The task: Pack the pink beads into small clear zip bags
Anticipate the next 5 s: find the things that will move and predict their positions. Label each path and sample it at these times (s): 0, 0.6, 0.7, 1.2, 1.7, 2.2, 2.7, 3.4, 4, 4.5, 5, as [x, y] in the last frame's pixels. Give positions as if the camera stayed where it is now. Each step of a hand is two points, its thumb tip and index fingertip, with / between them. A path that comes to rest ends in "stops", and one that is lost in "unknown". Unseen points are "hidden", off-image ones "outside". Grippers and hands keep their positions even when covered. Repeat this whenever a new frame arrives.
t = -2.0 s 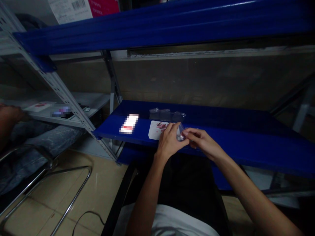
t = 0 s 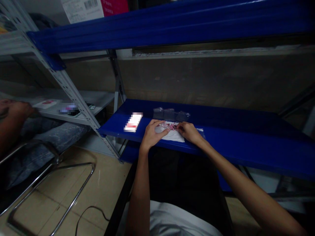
small clear zip bag: [161, 129] [167, 133] [167, 133] [164, 133] [164, 134] [166, 135] stops
left hand: [169, 130]/[166, 122] [174, 134]/[172, 126] [175, 135]/[174, 126] [172, 133]/[169, 124] [171, 133]/[171, 127] [174, 135]/[173, 128] stops
right hand: [179, 129]/[176, 130] [177, 127]/[176, 128] [173, 130]/[172, 130] [177, 128]/[175, 128] [178, 126]/[176, 127] [178, 122]/[177, 123] [180, 127]/[177, 128] [171, 126]/[170, 130] [179, 128]/[175, 128] [178, 125]/[176, 127] [177, 122]/[176, 125]

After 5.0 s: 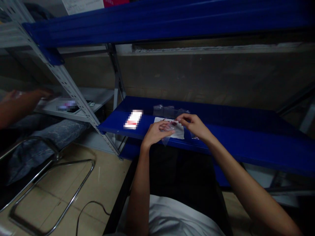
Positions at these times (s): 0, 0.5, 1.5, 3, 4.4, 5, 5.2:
small clear zip bag: [167, 132] [165, 131] [166, 131] [167, 133] [182, 133] [189, 133] [194, 134]
left hand: [175, 133]/[172, 125] [174, 131]/[170, 124] [173, 132]/[170, 124] [175, 132]/[172, 125] [185, 128]/[181, 127] [188, 127]/[186, 127] [192, 128]/[188, 128]
right hand: [177, 119]/[176, 122] [179, 124]/[175, 123] [180, 121]/[177, 122] [181, 121]/[179, 122] [189, 130]/[189, 128] [193, 128]/[196, 130] [196, 128]/[197, 128]

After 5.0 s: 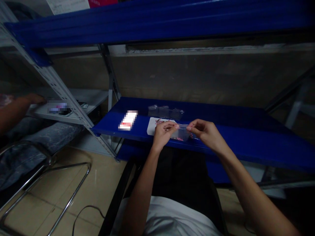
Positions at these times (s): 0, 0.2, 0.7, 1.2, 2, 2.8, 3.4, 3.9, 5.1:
small clear zip bag: [181, 132] [186, 133] [187, 134] [186, 135] [199, 135] [207, 131] [207, 133] stops
left hand: [181, 126]/[179, 127] [185, 128]/[181, 128] [185, 126]/[184, 127] [183, 126]/[184, 128] [196, 128]/[198, 126] [202, 128]/[203, 120] [198, 134]/[196, 131] [231, 186]/[238, 197] [202, 163]/[208, 169]
right hand: [185, 127]/[189, 129] [187, 127]/[189, 127] [190, 127]/[193, 131] [186, 127]/[185, 131] [197, 127]/[199, 131] [207, 132]/[212, 125] [205, 133]/[203, 127] unknown

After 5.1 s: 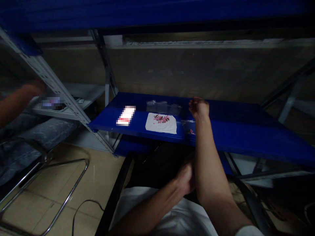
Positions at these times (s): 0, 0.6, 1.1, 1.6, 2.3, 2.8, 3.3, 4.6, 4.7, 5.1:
small clear zip bag: [175, 109] [175, 109] [176, 109] [182, 101] [167, 120] [161, 121] [150, 121] [158, 121] [159, 121] [165, 123]
left hand: [199, 157]/[205, 162] [201, 163]/[204, 168] [172, 108]/[174, 106] [185, 107]/[181, 96] [170, 126]/[167, 112] [166, 124]/[162, 114] [155, 122]/[150, 114] [165, 124]/[161, 114] [167, 125]/[163, 116] [173, 128]/[171, 118]
right hand: [193, 100]/[194, 98] [187, 98]/[188, 98] [180, 110]/[182, 107] unknown

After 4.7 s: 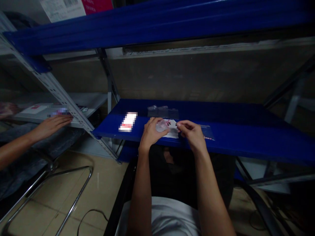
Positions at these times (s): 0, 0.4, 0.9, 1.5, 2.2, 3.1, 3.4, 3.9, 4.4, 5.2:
small clear zip bag: [161, 127] [167, 128] [165, 128] [157, 129] [154, 130] [160, 130] [162, 130] [164, 131] [157, 126] [156, 125]
left hand: [169, 131]/[165, 122] [175, 133]/[172, 123] [175, 134]/[172, 123] [166, 131]/[160, 124] [163, 127]/[156, 121] [169, 132]/[163, 125] [171, 133]/[166, 126] [171, 134]/[167, 126] [165, 126]/[158, 119] [164, 125]/[157, 119]
right hand: [177, 124]/[177, 125] [174, 125]/[171, 125] [171, 125]/[170, 129] [177, 125]/[175, 124] [169, 126]/[167, 125] [173, 123]/[173, 124] [170, 124]/[168, 127] [168, 125]/[167, 128] [173, 123]/[169, 122] [167, 125]/[165, 125]

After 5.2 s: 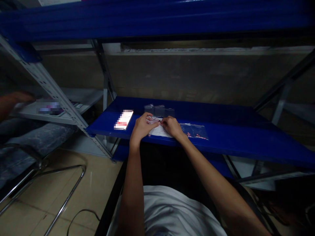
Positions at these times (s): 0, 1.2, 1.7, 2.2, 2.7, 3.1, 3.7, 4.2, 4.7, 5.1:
left hand: [159, 124]/[153, 117] [164, 127]/[161, 119] [155, 125]/[150, 119] [157, 126]/[152, 120] [161, 127]/[157, 120] [158, 126]/[154, 120] [158, 127]/[154, 120] [159, 127]/[155, 121] [159, 127]/[154, 120] [156, 126]/[150, 119]
right hand: [163, 124]/[161, 124] [159, 120]/[159, 122] [162, 123]/[158, 122] [161, 125]/[158, 126] [160, 119]/[158, 121] [163, 123]/[159, 123] [162, 121]/[159, 122] [165, 118]/[164, 120] [175, 144]/[172, 143] [161, 124]/[159, 124]

